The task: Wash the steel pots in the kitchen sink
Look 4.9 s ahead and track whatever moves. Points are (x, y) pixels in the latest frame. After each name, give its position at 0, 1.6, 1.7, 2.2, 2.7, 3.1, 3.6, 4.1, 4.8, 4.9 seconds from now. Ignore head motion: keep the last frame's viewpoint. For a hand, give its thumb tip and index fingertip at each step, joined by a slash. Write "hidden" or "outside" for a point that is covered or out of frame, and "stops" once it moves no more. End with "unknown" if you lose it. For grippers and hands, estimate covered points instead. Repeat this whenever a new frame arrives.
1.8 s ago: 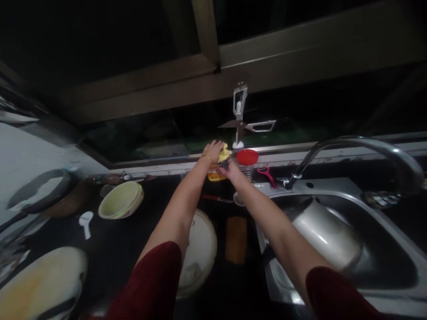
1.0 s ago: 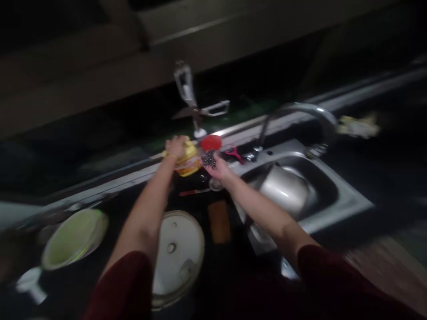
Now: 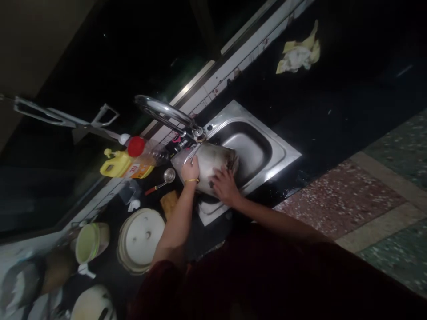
steel pressure cooker pot: (211, 166) (216, 167) (216, 166) (216, 163) (214, 162) (217, 162) (219, 162) (222, 157) stops
steel wool scrubber: (213, 183) hidden hidden hidden (221, 157) (230, 147) hidden hidden hidden hidden
left hand: (194, 156)/(195, 163) (192, 157)/(193, 164) (192, 157)/(193, 164) (193, 157)/(194, 166) (192, 157)/(193, 166) (193, 157)/(193, 167) (200, 155)/(196, 150) (202, 155)/(197, 156) stops
right hand: (218, 171)/(212, 165) (234, 144)/(232, 144) (233, 146)/(231, 146) (227, 150)/(221, 150) (229, 153)/(222, 150) (232, 152)/(228, 148) (232, 148)/(231, 147) (234, 156)/(232, 155) stops

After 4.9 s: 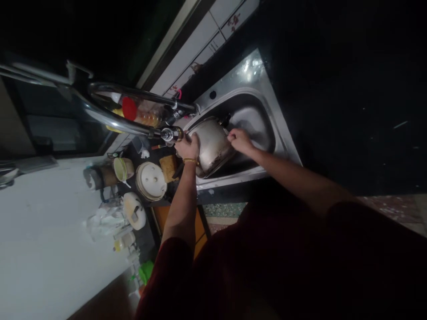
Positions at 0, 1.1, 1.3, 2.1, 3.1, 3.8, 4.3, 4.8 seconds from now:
steel pressure cooker pot: (211, 146) (209, 147) (210, 147) (207, 147) (211, 147) (209, 146) (208, 145) (203, 153)
right hand: (227, 144)/(225, 147) (221, 146)/(220, 150) (225, 146)/(223, 149) (230, 142)/(228, 145) (231, 143)/(230, 146) (226, 144)/(227, 145) (212, 154)/(213, 156) (208, 174)/(211, 172)

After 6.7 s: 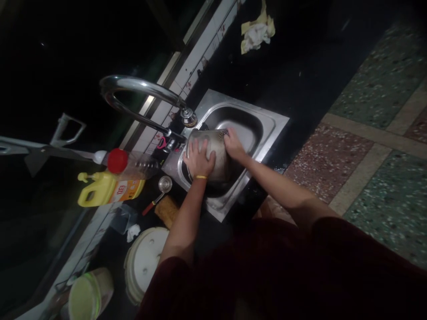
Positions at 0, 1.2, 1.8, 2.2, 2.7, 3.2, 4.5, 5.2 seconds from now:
steel wool scrubber: (225, 132) (220, 128) (218, 147) (219, 139) (220, 129) (219, 137) (218, 155) (221, 134)
right hand: (225, 144)/(223, 132) (220, 138)/(217, 131) (217, 149)/(214, 137) (219, 141)/(219, 130) (218, 135)/(219, 127) (218, 142)/(213, 135) (217, 152)/(216, 138) (217, 139)/(212, 130)

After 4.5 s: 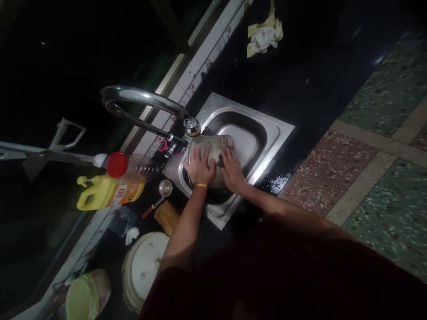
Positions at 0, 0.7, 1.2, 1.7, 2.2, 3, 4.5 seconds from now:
steel wool scrubber: (221, 161) (224, 139) (231, 138) (228, 141) (232, 159) (227, 144) (224, 140)
right hand: (220, 158)/(219, 143) (219, 145)/(215, 135) (230, 135)/(226, 133) (229, 144)/(230, 145) (230, 151)/(232, 153) (228, 147)/(230, 149) (225, 146)/(227, 149)

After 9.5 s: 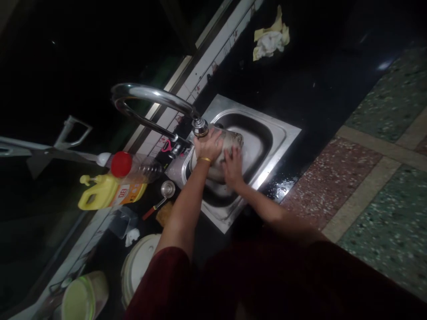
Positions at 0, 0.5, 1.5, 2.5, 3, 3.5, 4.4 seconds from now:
steel wool scrubber: (225, 156) (227, 154) (230, 150) (216, 147) (213, 168) (230, 161) (233, 167)
left hand: (220, 139)/(220, 132) (219, 139)/(219, 131) (220, 139)/(221, 132) (221, 151)/(213, 143) (217, 174)/(209, 172) (232, 159)/(226, 160) (230, 168)/(235, 163)
right hand: (224, 158)/(224, 145) (233, 143)/(235, 131) (229, 147)/(234, 134) (215, 142)/(208, 135) (199, 143)/(198, 140) (209, 128)/(213, 129) (206, 130)/(200, 131)

